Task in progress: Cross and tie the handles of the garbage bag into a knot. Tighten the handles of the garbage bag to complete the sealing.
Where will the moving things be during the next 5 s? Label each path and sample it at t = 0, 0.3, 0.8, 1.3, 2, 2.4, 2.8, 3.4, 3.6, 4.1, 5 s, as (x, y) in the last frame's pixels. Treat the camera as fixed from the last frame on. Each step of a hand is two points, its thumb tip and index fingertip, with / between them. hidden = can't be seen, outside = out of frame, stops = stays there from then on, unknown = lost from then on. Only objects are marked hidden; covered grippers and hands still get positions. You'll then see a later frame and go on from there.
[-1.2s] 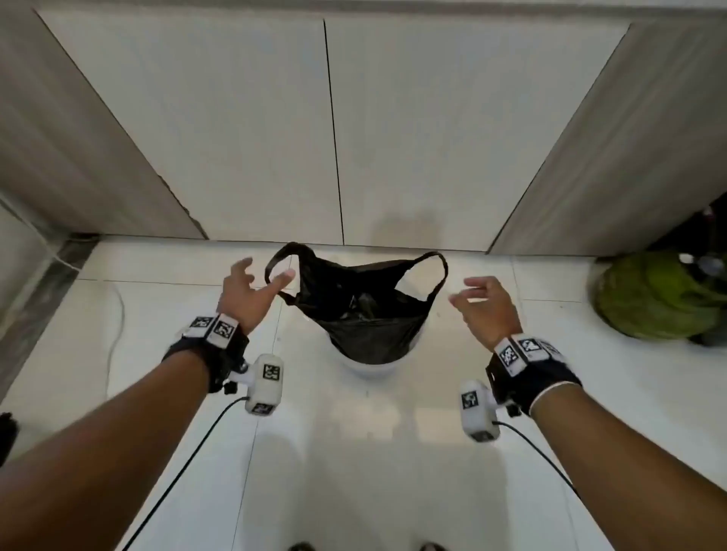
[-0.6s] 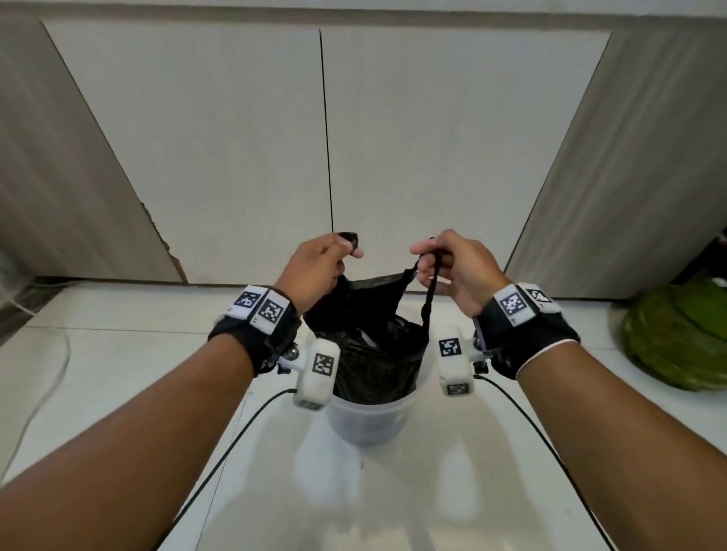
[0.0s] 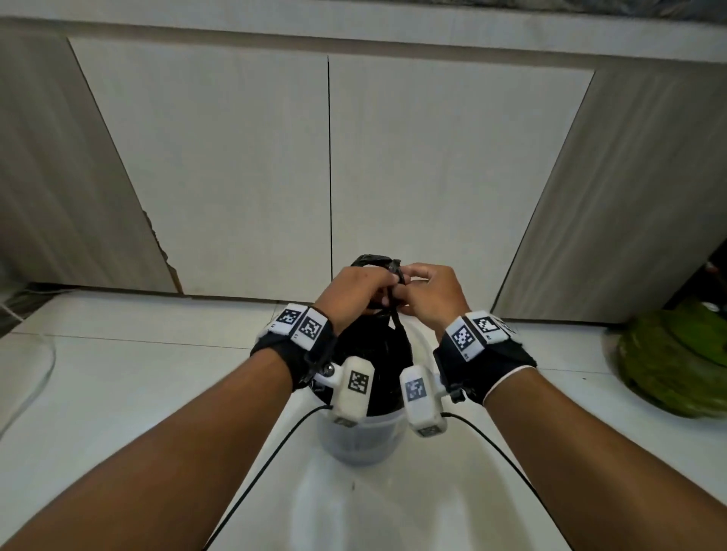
black garbage bag: (377, 347) (369, 352) (360, 359) (364, 351) (357, 366) (357, 375) (355, 363) (356, 367) stops
left hand: (395, 280)/(410, 290) (359, 258)/(373, 263) (273, 271)/(258, 288) (333, 270)/(346, 225) (290, 329)/(307, 335) (315, 351)/(332, 359) (331, 273)/(347, 276) (362, 285)/(373, 281) (360, 281)/(363, 290) (318, 274)/(303, 291) (307, 295)/(296, 308)
right hand: (391, 295)/(386, 283) (386, 265)/(387, 277) (499, 273)/(501, 283) (435, 249)/(420, 219) (447, 326)/(454, 336) (450, 327)/(415, 317) (417, 287)/(403, 271) (341, 323)/(342, 293) (335, 315)/(343, 300) (377, 294)/(400, 297) (415, 296)/(429, 307)

